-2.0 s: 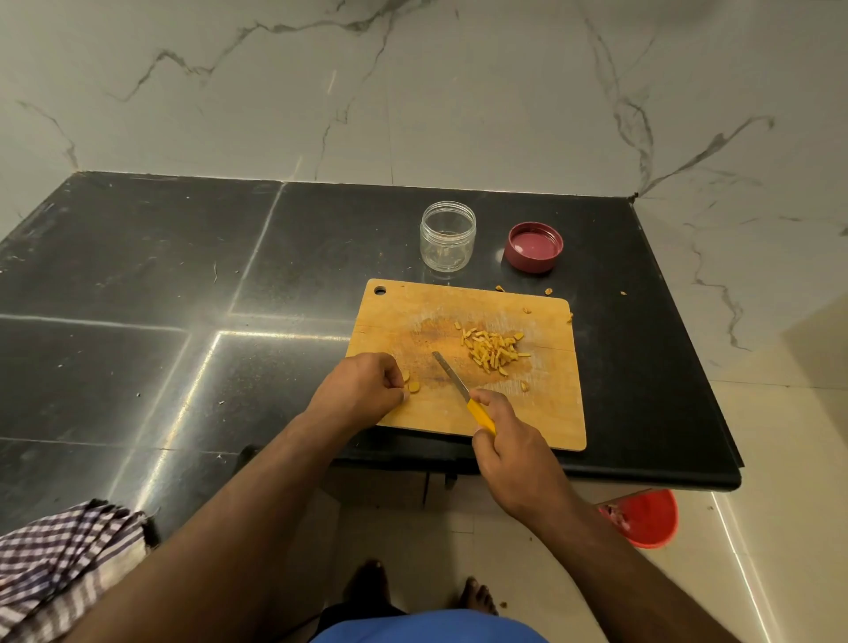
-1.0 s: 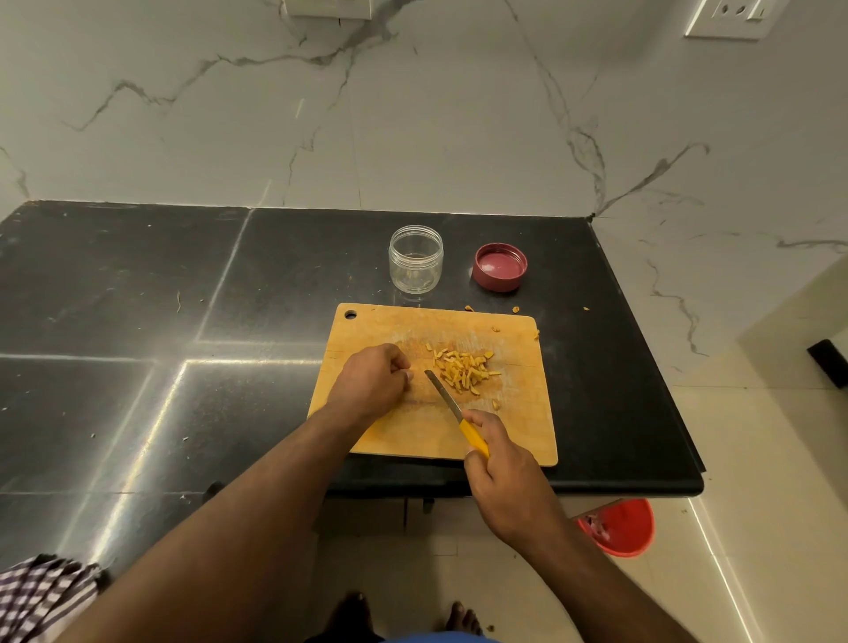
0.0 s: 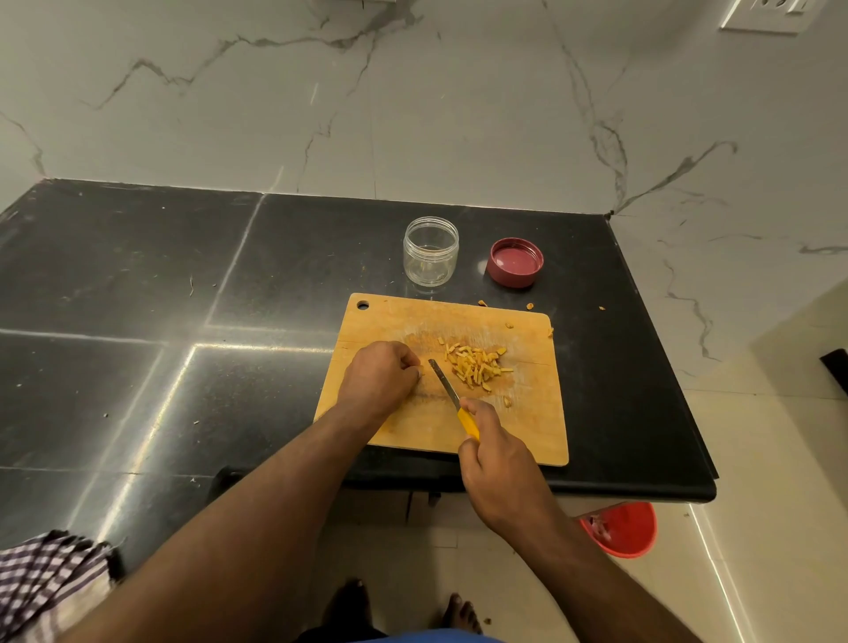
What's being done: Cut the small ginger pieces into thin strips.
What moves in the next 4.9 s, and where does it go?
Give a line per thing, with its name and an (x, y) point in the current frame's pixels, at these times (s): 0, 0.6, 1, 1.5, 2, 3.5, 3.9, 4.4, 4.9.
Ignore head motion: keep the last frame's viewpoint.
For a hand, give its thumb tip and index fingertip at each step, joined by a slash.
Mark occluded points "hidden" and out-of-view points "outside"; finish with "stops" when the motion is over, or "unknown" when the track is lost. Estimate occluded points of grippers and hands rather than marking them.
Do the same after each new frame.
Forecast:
yellow-handled knife: (458, 407) (455, 406) (450, 406) (441, 402) (444, 407) (452, 415) (438, 403) (449, 414) (441, 404)
right hand: (466, 433)/(459, 395) (461, 432)/(454, 394) (457, 431)/(450, 392) (446, 432)/(441, 396) (447, 432)/(442, 394) (454, 442)/(448, 401) (442, 424)/(435, 388) (455, 439)/(447, 398) (450, 427)/(440, 393)

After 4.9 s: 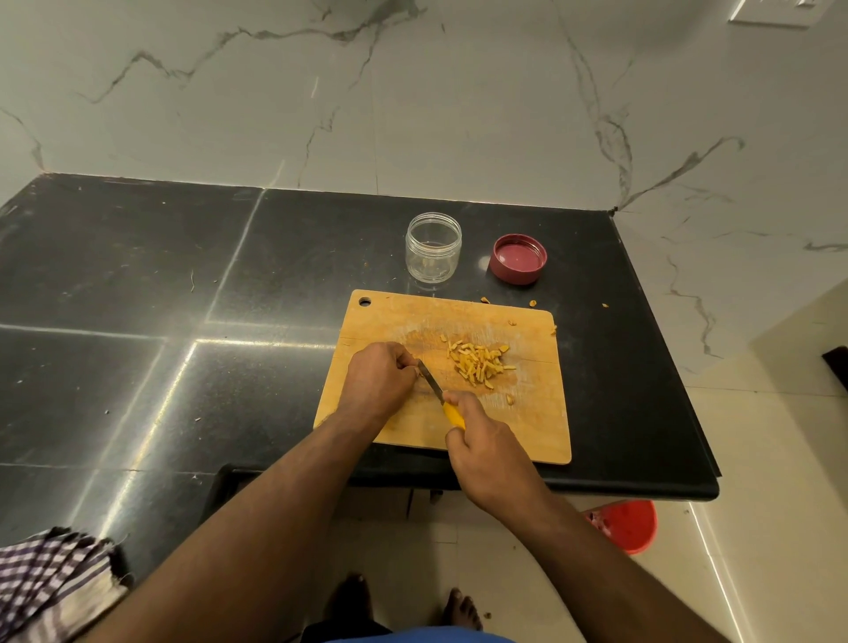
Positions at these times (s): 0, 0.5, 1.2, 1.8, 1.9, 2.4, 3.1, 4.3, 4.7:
yellow-handled knife: (444, 402) (450, 405) (469, 420) (457, 411) (481, 407) (457, 410) (476, 415) (473, 407) (473, 398)
small ginger piece: hidden hidden hidden (389, 387) (389, 388) (389, 390) (390, 377) (410, 372) (426, 358)
left hand: (410, 364)/(414, 368) (412, 365)/(414, 368) (408, 363)/(416, 365) (385, 377)/(394, 366) (386, 379)/(394, 369) (384, 387)/(393, 379) (386, 361)/(392, 363) (407, 365)/(416, 362) (424, 354)/(425, 353)
right hand: (453, 425)/(443, 391) (459, 428)/(449, 393) (483, 444)/(468, 411) (473, 438)/(464, 398) (486, 435)/(478, 394) (464, 439)/(455, 398) (482, 440)/(471, 400) (481, 434)/(472, 395) (481, 424)/(474, 386)

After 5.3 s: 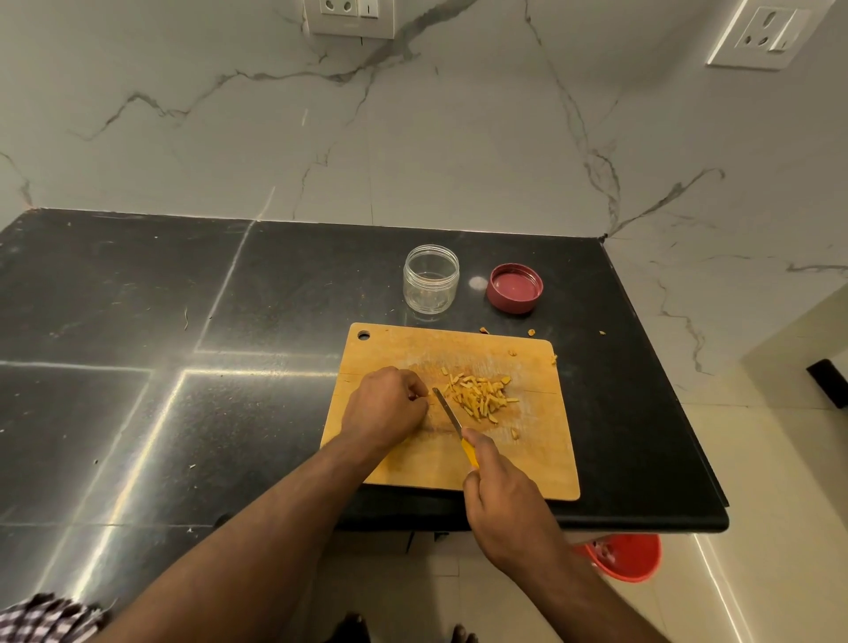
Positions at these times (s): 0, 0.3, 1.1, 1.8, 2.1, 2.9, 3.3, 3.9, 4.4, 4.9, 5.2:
yellow-handled knife: (462, 437) (454, 436) (459, 443) (468, 450) (454, 439) (450, 437) (464, 451) (456, 449) (451, 446) (470, 454) (501, 446)
small ginger piece: (429, 398) (430, 397) (428, 400) (428, 401) (426, 399) (426, 400) (427, 400) (424, 400) (406, 401) hidden hidden
left hand: (421, 393)/(425, 388) (423, 395)/(427, 395) (421, 395)/(425, 393) (422, 397)/(424, 398) (422, 396)/(426, 399) (418, 398)/(422, 399) (419, 396)/(422, 398) (419, 396)/(421, 399) (397, 393)/(405, 386) (410, 441)/(411, 429) (399, 442)/(405, 433)
right hand: (467, 465)/(461, 419) (456, 466)/(452, 419) (464, 469)/(459, 423) (471, 480)/(465, 431) (456, 466)/(451, 421) (454, 463)/(448, 419) (467, 483)/(459, 434) (464, 476)/(453, 434) (457, 477)/(449, 432) (481, 485)/(472, 441) (507, 480)/(501, 435)

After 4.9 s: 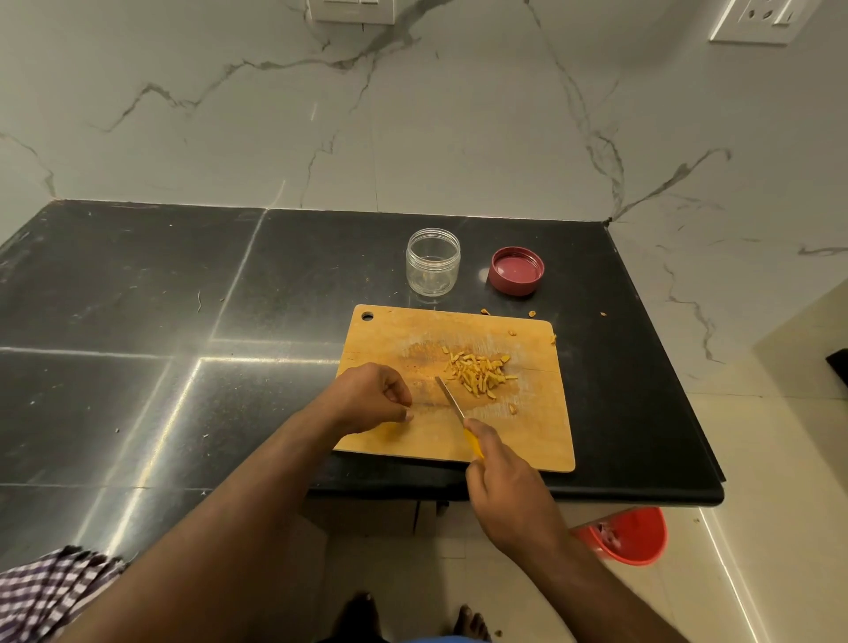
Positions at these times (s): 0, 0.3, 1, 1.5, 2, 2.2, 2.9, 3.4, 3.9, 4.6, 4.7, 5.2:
yellow-handled knife: (466, 424) (497, 417) (475, 422) (447, 413) (465, 424) (455, 418) (461, 426) (441, 413) (453, 421) (456, 433) (454, 424) (441, 419)
small round ginger slice: (405, 416) (403, 420) (420, 382) stops
left hand: (410, 414)/(411, 403) (400, 415)/(406, 407) (416, 378)/(417, 368) (414, 379)/(419, 377) (418, 380)/(417, 377) (417, 381)/(419, 378) (416, 381)/(419, 380) stops
right hand: (476, 454)/(469, 412) (502, 449)/(497, 406) (480, 448)/(472, 406) (451, 444)/(446, 402) (467, 456)/(461, 412) (459, 445)/(453, 401) (463, 456)/(458, 413) (446, 440)/(440, 400) (457, 449)/(451, 405) (458, 459)/(452, 416) (458, 454)/(452, 410) (446, 449)/(440, 409)

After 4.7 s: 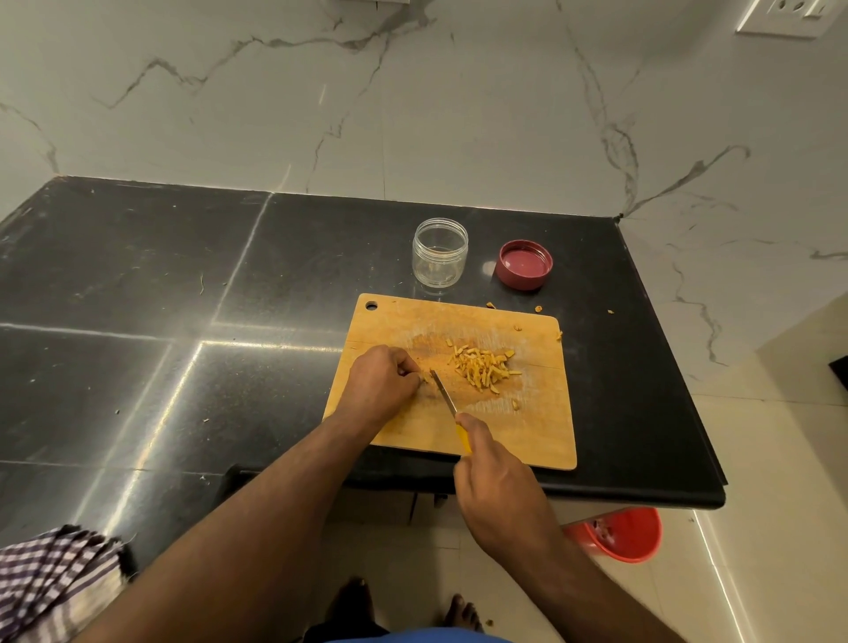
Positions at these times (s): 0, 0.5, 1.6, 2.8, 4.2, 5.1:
yellow-handled knife: (457, 418) (444, 413) (471, 427) (538, 408) (542, 440) (538, 365)
left hand: (416, 371)/(419, 373) (413, 370)/(417, 374) (412, 372)/(417, 374) (430, 378)/(438, 365) (437, 349)/(449, 336) (436, 341)/(449, 325)
right hand: (459, 448)/(455, 404) (447, 443)/(443, 402) (475, 458)/(465, 416) (543, 438)/(539, 399) (535, 471)/(547, 430) (547, 396)/(549, 365)

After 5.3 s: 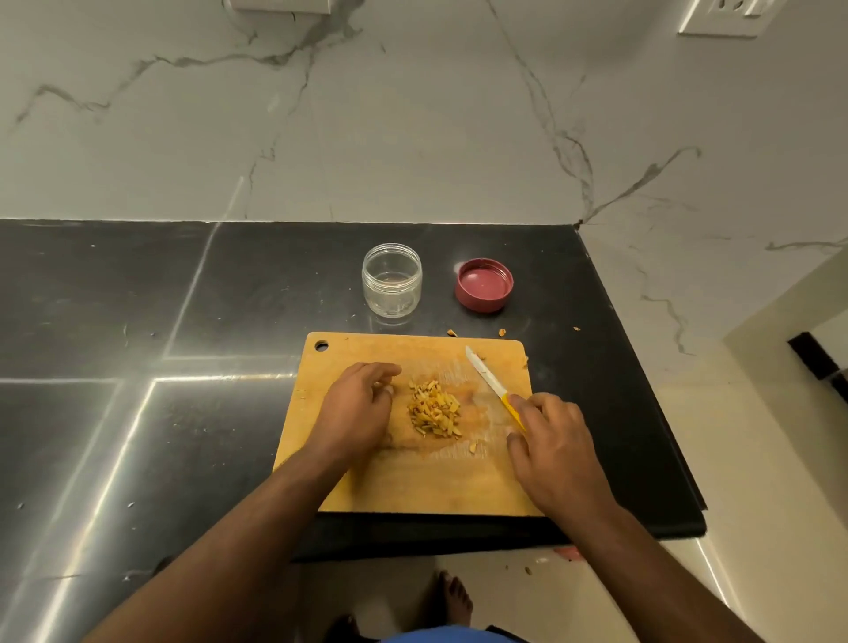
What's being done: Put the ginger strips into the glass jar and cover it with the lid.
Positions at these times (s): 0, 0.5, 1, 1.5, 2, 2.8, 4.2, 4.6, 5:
clear glass jar: (392, 281) (392, 281) (392, 280) (339, 338) (353, 357) (353, 358) (369, 377) (356, 388) (352, 388)
bunch of ginger strips: (435, 410) (435, 410) (435, 410) (435, 410) (435, 410) (417, 418) (362, 384) (350, 393) (348, 393)
left hand: (385, 384)/(395, 365) (385, 389)/(397, 374) (360, 359)/(364, 352) (292, 318)/(357, 327) (300, 337)/(350, 343) (297, 339)/(349, 345) (317, 347)/(379, 355) (312, 353)/(373, 362) (308, 355)/(372, 363)
right hand: (507, 431)/(509, 397) (451, 386)/(447, 352) (406, 296)/(391, 280) (371, 352)/(349, 345) (442, 434)/(445, 402) (405, 416)/(397, 383) (351, 341)/(335, 328) (446, 377)/(433, 364) (426, 400)/(411, 380)

